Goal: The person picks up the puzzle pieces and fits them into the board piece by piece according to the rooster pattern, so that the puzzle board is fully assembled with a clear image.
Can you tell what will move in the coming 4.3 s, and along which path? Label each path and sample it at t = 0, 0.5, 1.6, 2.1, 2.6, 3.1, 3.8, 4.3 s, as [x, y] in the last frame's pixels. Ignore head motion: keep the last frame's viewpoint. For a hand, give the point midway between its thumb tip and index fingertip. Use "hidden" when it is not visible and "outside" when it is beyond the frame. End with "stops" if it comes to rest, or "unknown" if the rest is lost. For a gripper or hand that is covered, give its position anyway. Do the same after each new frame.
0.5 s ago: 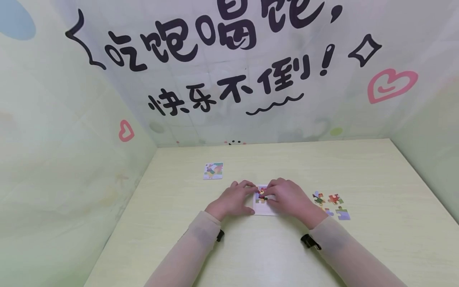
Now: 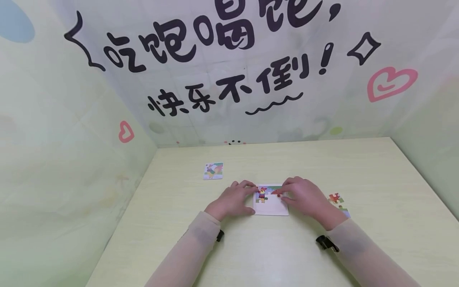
green rooster wing puzzle piece: hidden hidden [319, 197] [318, 197] [317, 195] [315, 193] [307, 194] [304, 193]
right hand: [282, 199] [298, 194] [321, 199] [322, 200] [322, 198] [321, 196] [313, 198] [311, 197]

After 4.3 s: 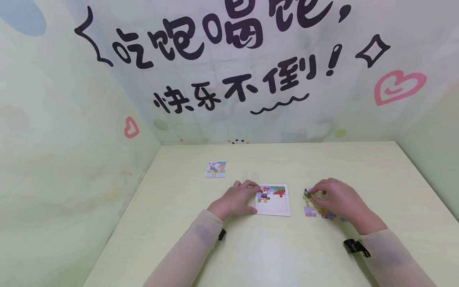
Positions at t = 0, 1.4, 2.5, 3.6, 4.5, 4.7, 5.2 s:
green rooster wing puzzle piece: [308, 195] [287, 199] [273, 198] stops
right hand: [314, 199] [293, 202] [278, 202] [276, 201] [276, 202] [277, 201] [296, 198]

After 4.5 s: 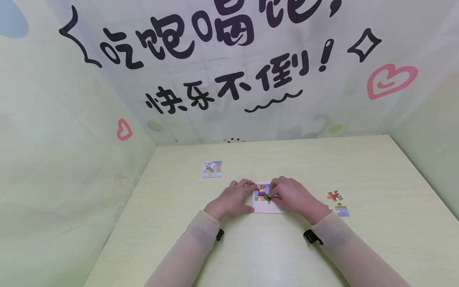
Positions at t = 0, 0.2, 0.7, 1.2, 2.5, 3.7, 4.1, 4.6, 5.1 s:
red-orange rooster tail puzzle piece: [335, 196] [335, 196] [335, 196] hidden [335, 196] [335, 191] [330, 190] [321, 190] [309, 194]
right hand: [273, 200] [273, 200] [292, 195] [303, 193] [335, 195] [338, 198] [335, 197] [326, 198] [315, 201]

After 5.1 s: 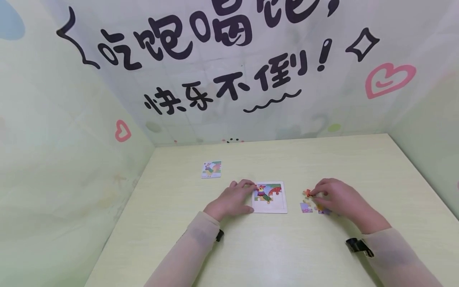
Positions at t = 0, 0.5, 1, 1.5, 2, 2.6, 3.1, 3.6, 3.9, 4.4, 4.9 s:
red-orange rooster tail puzzle piece: [308, 194] [301, 195] [294, 196] [290, 197] [281, 196] [276, 195] stops
right hand: [314, 200] [307, 202] [301, 202] [297, 205] [287, 203] [282, 200] stops

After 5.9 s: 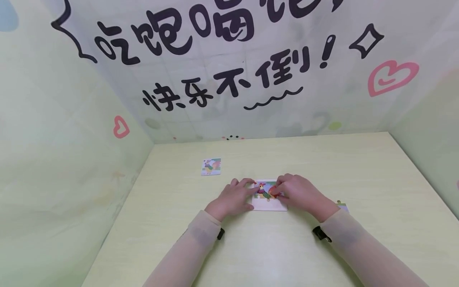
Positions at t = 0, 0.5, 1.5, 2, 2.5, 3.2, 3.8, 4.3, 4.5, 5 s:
purple corner puzzle piece: hidden hidden hidden hidden hidden [305, 205] [305, 205] [298, 204] [292, 203] [272, 202]
right hand: [276, 199] [276, 199] [281, 196] [281, 197] [288, 194] [305, 208] [308, 208] [302, 207] [296, 207] [275, 205]

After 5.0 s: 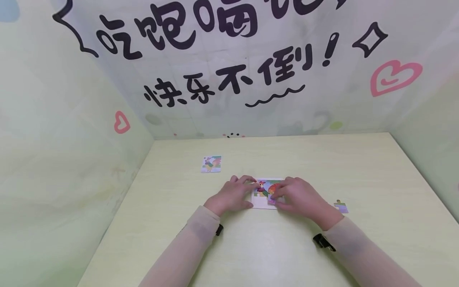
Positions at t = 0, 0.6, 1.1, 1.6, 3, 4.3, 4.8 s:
purple corner puzzle piece: [273, 200] [261, 200] stops
right hand: [275, 203] [263, 203] [261, 204] [261, 204] [265, 205] [297, 198] [312, 199]

